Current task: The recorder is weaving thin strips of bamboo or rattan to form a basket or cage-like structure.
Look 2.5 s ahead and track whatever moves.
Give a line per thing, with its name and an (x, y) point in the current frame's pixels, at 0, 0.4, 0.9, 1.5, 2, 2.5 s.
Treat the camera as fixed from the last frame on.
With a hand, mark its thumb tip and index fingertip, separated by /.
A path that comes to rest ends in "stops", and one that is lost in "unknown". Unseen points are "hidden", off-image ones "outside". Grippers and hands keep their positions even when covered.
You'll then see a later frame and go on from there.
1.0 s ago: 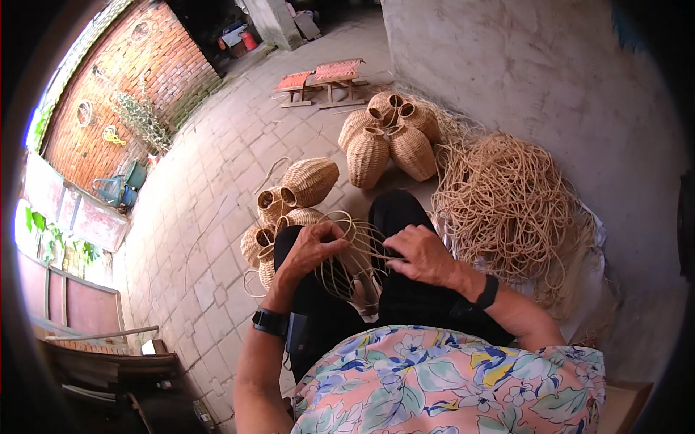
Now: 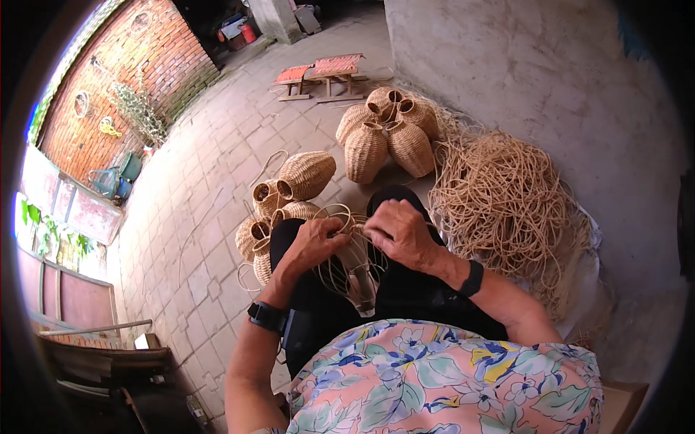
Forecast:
partly woven basket with thin ribs: (352, 255) (348, 243) (353, 239) (351, 238) (346, 243) (341, 247)
tan weaving cord: (359, 225) (372, 191) (374, 190) (370, 192) stops
left hand: (347, 238)/(341, 236) (339, 223)/(335, 226) (349, 213)/(343, 219) (348, 209)/(343, 215) (340, 215)/(335, 221) (341, 219)/(342, 221)
right hand: (367, 235)/(370, 230) (374, 268)/(370, 265) (375, 272)/(379, 270) (368, 278)/(371, 273) (385, 239)/(388, 242) (351, 243)/(346, 231)

